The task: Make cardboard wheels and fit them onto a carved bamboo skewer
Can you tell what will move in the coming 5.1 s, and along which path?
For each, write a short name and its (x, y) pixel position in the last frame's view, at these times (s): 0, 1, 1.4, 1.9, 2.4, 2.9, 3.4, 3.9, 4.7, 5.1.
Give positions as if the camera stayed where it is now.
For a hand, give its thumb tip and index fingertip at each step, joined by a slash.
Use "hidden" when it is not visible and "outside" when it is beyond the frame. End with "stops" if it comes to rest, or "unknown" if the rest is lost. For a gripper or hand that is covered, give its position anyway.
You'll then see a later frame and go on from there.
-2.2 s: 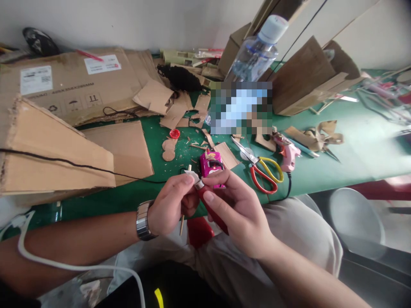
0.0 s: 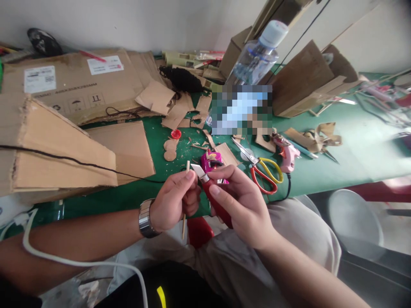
left hand: (197, 169)/(188, 192) (198, 171)/(193, 194) (200, 171)/(192, 194) (203, 169)/(192, 193) (196, 169)/(191, 195) (196, 170)/(196, 190) (199, 170)/(190, 192) (202, 170)/(192, 192) (203, 173)/(194, 194) (205, 173)/(194, 193)

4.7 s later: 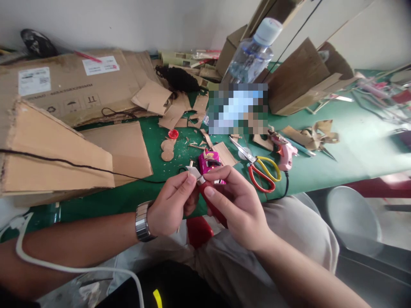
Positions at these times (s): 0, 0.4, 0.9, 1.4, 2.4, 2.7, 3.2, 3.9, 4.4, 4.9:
left hand: (200, 172)/(191, 193) (201, 173)/(191, 193) (200, 173)/(193, 196) (192, 166)/(187, 191) (198, 170)/(188, 194) (198, 169)/(186, 193) (197, 166)/(184, 194) (192, 166)/(188, 189) (194, 168)/(189, 190) (192, 170)/(190, 191)

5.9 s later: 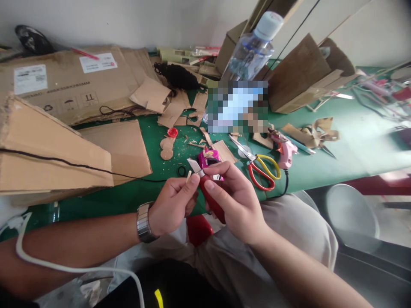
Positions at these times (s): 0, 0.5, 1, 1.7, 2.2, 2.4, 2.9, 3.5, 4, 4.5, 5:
left hand: (198, 171)/(188, 198) (193, 166)/(193, 185) (194, 170)/(191, 191) (199, 169)/(190, 192) (199, 168)/(188, 190) (198, 170)/(191, 194) (192, 167)/(191, 186) (192, 169)/(189, 193) (193, 167)/(189, 185) (194, 170)/(190, 191) (199, 168)/(189, 191)

